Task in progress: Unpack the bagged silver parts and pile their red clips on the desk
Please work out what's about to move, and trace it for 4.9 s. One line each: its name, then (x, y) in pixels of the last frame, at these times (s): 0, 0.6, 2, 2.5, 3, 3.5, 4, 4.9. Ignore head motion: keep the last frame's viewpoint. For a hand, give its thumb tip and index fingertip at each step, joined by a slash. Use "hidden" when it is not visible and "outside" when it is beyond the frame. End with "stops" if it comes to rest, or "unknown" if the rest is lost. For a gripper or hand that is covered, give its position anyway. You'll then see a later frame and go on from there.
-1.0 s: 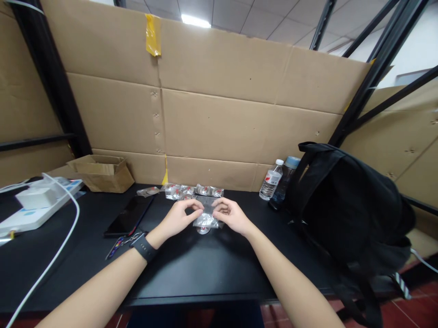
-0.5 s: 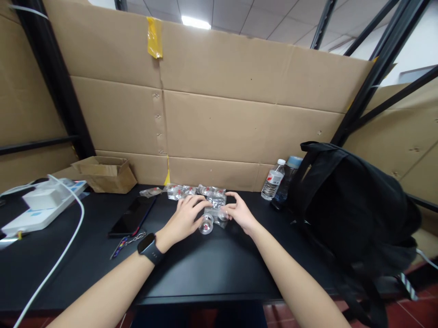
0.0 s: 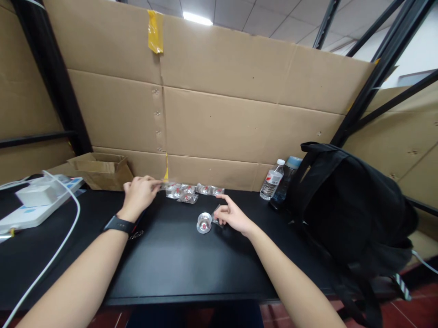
clear plastic bag: (162, 186) (154, 189) (154, 188) (153, 189) (157, 187) (152, 187) stops
clear plastic bag: hidden hidden hidden hidden hidden (204, 200) (211, 221) (210, 211)
silver disc with red clip: hidden hidden hidden hidden hidden (202, 199) (210, 216) (211, 231)
left hand: (159, 185)/(162, 185) (154, 191)/(149, 185) (160, 197)/(159, 194) (161, 198)/(158, 193) (164, 196)/(160, 191) (193, 197)/(200, 199) (205, 208)/(207, 204) (203, 204)/(207, 201)
right hand: (215, 213)/(216, 199) (215, 215)/(215, 201) (212, 223)/(211, 216) (211, 225)/(211, 219) (211, 225)/(210, 219) (217, 207)/(216, 202) (212, 213)/(212, 214) (216, 209)/(215, 205)

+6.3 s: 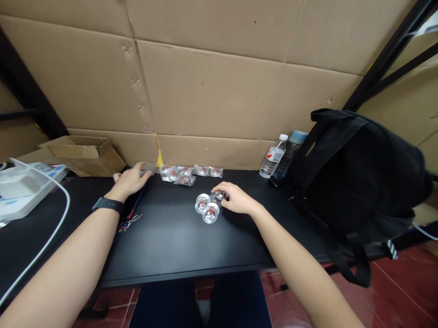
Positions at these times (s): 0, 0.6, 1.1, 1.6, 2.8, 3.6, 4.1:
clear plastic bag: (218, 197) (222, 193) (223, 191) (219, 191) (213, 190) (213, 189) (209, 194)
silver disc with red clip: hidden (225, 192) (227, 190) (223, 188) (216, 192) (216, 193) (212, 197)
right hand: (223, 201)/(212, 194) (224, 200)/(223, 191) (227, 185)/(227, 191) (225, 183)/(227, 194) (217, 185)/(214, 190) (216, 186)/(215, 190) (213, 195)/(212, 196)

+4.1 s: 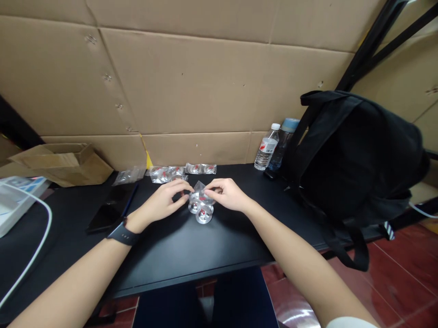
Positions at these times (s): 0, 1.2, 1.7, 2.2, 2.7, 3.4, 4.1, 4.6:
clear plastic bag: (201, 193) (200, 191) (198, 193) (199, 195) (201, 201) (195, 204) (195, 210) (193, 210)
silver disc with red clip: (205, 196) (204, 192) (203, 194) (204, 195) (203, 201) (199, 200) (199, 202) (199, 203)
left hand: (188, 196)/(193, 193) (189, 194)/(197, 188) (193, 201)/(200, 186) (191, 203)/(203, 191) (193, 204)/(201, 193) (192, 196)/(195, 195) (192, 198)/(198, 197) (194, 197)/(198, 198)

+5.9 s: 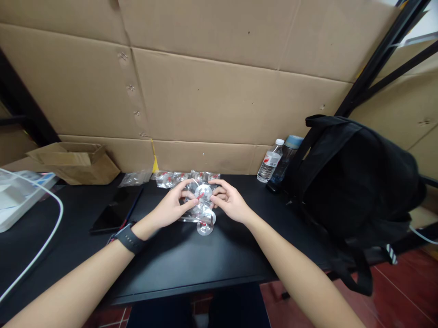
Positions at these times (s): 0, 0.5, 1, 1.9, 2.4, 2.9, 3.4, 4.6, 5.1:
clear plastic bag: (199, 203) (200, 203) (200, 204) (199, 207) (200, 208) (200, 209) (199, 209) (205, 204) (209, 200)
silver disc with red clip: (204, 193) (204, 195) (203, 197) (203, 198) (203, 199) (201, 200) (200, 202) (201, 205) (205, 201)
left hand: (198, 201)/(196, 183) (200, 201)/(202, 193) (199, 203)/(200, 194) (201, 207)/(202, 194) (200, 207)/(202, 195) (201, 207)/(203, 197) (201, 215)/(204, 194) (202, 207)/(203, 188) (198, 195)/(199, 183)
right hand: (210, 199)/(209, 185) (210, 201)/(209, 186) (211, 203)/(207, 189) (211, 205)/(205, 191) (211, 207)/(205, 191) (210, 209)/(205, 192) (207, 215)/(203, 190) (212, 200)/(202, 198) (217, 196)/(208, 192)

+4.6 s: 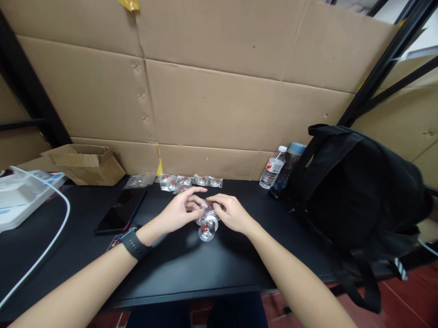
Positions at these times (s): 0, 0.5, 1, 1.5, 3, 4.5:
clear plastic bag: (207, 209) (212, 205) (209, 199) (210, 201) (209, 192) (204, 206)
silver disc with red clip: (204, 210) (208, 206) (208, 203) (205, 204) (202, 195) (200, 259)
left hand: (205, 212)/(206, 192) (202, 199)/(203, 187) (205, 205)/(202, 186) (207, 208)/(208, 204) (197, 192)/(194, 192) (194, 193)/(196, 192)
right hand: (215, 205)/(205, 202) (220, 201)/(211, 197) (217, 196)/(222, 198) (215, 200)/(211, 196) (221, 193)/(225, 193) (219, 190)/(207, 204)

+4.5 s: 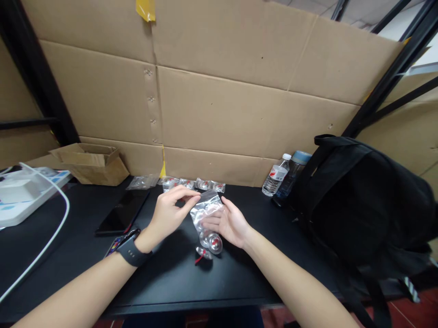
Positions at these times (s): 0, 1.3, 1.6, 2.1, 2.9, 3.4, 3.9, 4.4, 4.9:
clear plastic bag: (207, 211) (214, 220) (211, 216) (250, 190) (245, 190) (243, 193) (241, 194) (243, 197) (243, 197)
silver disc with red clip: hidden (204, 222) (202, 223) (202, 220) (205, 219) (206, 217) (200, 216) (202, 212) (203, 217)
left hand: (198, 198)/(199, 197) (207, 225)/(207, 224) (202, 218)/(202, 220) (194, 211)/(196, 209) (204, 227)/(207, 218) (204, 227)/(213, 220) (203, 220)/(208, 211) (206, 221)/(210, 199) (205, 225)/(209, 215)
right hand: (223, 196)/(209, 210) (217, 224)/(216, 208) (218, 222)/(218, 217) (243, 200)/(240, 193) (238, 204)/(236, 197) (236, 205)/(234, 199) (234, 206)/(231, 201) (207, 222)/(203, 217) (209, 224)/(206, 221)

